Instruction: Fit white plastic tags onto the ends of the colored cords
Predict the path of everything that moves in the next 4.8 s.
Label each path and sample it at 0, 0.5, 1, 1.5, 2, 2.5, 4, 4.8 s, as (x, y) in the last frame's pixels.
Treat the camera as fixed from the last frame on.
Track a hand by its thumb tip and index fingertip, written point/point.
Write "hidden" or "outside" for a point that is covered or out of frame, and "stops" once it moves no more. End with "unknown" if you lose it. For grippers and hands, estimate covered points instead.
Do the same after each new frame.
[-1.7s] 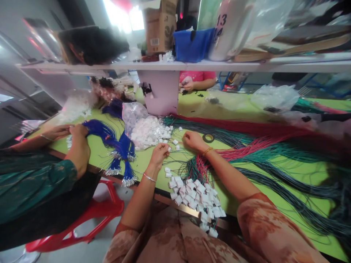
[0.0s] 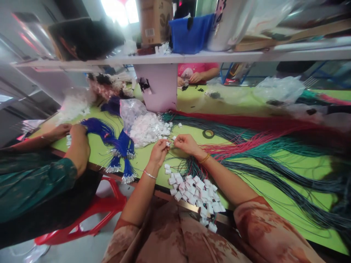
white plastic tag: hidden hidden hidden hidden (163, 137) (165, 142) (165, 147) (166, 145)
left hand: (168, 141)/(167, 142) (170, 142)/(171, 142) (207, 188)/(212, 188) (167, 139)/(167, 140) (164, 140)/(162, 135) (164, 142)/(163, 139) (166, 146)/(165, 146) (167, 144)/(166, 144)

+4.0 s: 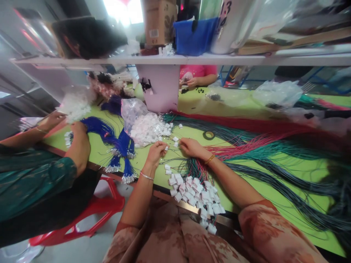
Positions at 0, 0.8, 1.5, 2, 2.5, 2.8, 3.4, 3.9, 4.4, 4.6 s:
thin red cord: (179, 142) (173, 145) (173, 145) (173, 146) (172, 147) (173, 146) hidden hidden hidden hidden
thin green cord: hidden hidden hidden hidden hidden hidden (174, 132) (174, 146) stops
right hand: (182, 146)/(181, 147) (175, 147)/(177, 150) (175, 147)/(177, 150) (175, 147)/(176, 149) (174, 147)/(176, 150) (174, 148)/(176, 151) (176, 132)/(176, 134) (175, 145)/(178, 149) stops

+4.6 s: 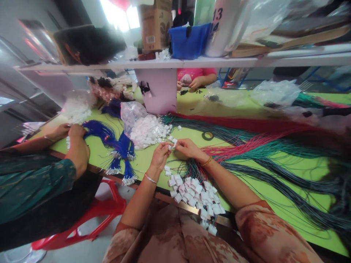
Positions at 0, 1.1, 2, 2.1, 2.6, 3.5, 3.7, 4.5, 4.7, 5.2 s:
white plastic tag: hidden hidden (157, 139) (159, 140) (166, 145) (169, 148) (167, 152) (168, 148) stops
left hand: (170, 146)/(169, 146) (177, 152)/(181, 152) (161, 141)/(159, 138) (162, 142)/(160, 139) (167, 145)/(167, 142) (171, 148)/(169, 147) (169, 150)/(167, 150) (168, 147)/(168, 145) stops
right hand: (175, 147)/(179, 151) (169, 159)/(169, 160) (170, 154)/(170, 155) (171, 151)/(170, 152) (172, 150)/(173, 151) (174, 146)/(175, 149) (180, 148)/(182, 149) (173, 145)/(174, 147) (175, 146)/(176, 149) (174, 149)/(176, 151)

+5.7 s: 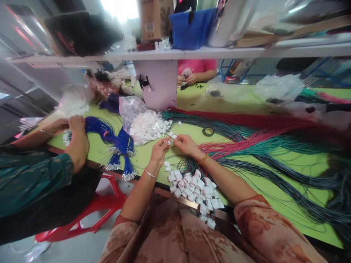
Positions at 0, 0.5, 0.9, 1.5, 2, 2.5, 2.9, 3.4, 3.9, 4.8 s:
thin green cord: hidden hidden hidden (177, 132) (179, 126) (171, 136) (174, 143) (174, 144) hidden hidden
left hand: (169, 142)/(169, 139) (169, 142)/(169, 139) (171, 143)/(170, 140) (171, 143)/(171, 140) (170, 143)/(169, 141) (169, 143)/(169, 140) (170, 143)/(170, 141) (172, 143)/(173, 142) (205, 184)/(211, 182) (170, 146)/(173, 144)
right hand: (174, 142)/(176, 145) (175, 142)/(178, 146) (173, 143)/(175, 147) (177, 134)/(177, 137) (181, 128)/(182, 131) (173, 135)/(174, 137) (177, 145)/(178, 145) (176, 147)/(177, 148) (171, 155)/(171, 155) (170, 160)/(170, 161)

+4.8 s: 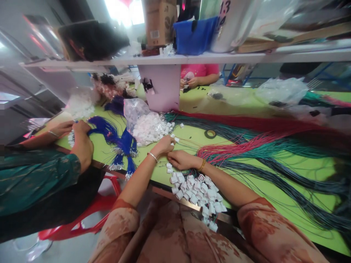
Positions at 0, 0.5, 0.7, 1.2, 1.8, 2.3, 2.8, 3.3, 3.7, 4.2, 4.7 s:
white plastic tag: hidden (162, 140) (163, 142) (165, 145) (161, 147) (167, 145) (170, 144) (174, 145) (172, 147) stops
thin black cord: (167, 156) (168, 141) (169, 141) (168, 145) hidden hidden hidden hidden hidden hidden hidden
thin green cord: hidden hidden hidden hidden hidden hidden hidden hidden (179, 136) (180, 127) (175, 140)
left hand: (173, 147)/(175, 145) (161, 138)/(161, 137) (162, 141)/(163, 140) (166, 142)/(165, 142) (162, 145)/(161, 146) (167, 143)/(166, 142) (170, 143)/(169, 142) (176, 143)/(175, 143) (173, 144)/(173, 145) (173, 144)/(173, 145) (171, 143)/(170, 143)
right hand: (172, 161)/(172, 162) (168, 143)/(169, 144) (170, 144)/(171, 145) (170, 147)/(171, 148) (174, 149)/(174, 150) (175, 144)/(175, 145) (176, 146)/(178, 148) (177, 147)/(179, 149) (182, 138)/(182, 139) (182, 132)/(182, 133) (178, 140)/(179, 142)

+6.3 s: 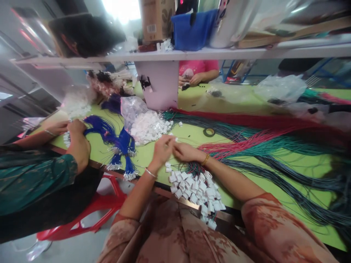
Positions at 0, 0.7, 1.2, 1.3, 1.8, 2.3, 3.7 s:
white plastic tag: hidden (168, 134) (164, 140) (165, 140) (166, 140) (168, 141) (166, 143)
thin black cord: hidden (176, 136) (171, 140) (171, 140) (172, 141) (171, 141) hidden
left hand: (175, 143)/(178, 141) (169, 137)/(170, 132) (164, 139)/(161, 138) (165, 140)/(162, 138) (166, 142)/(166, 139) (170, 144)/(169, 140) (166, 142)/(164, 141)

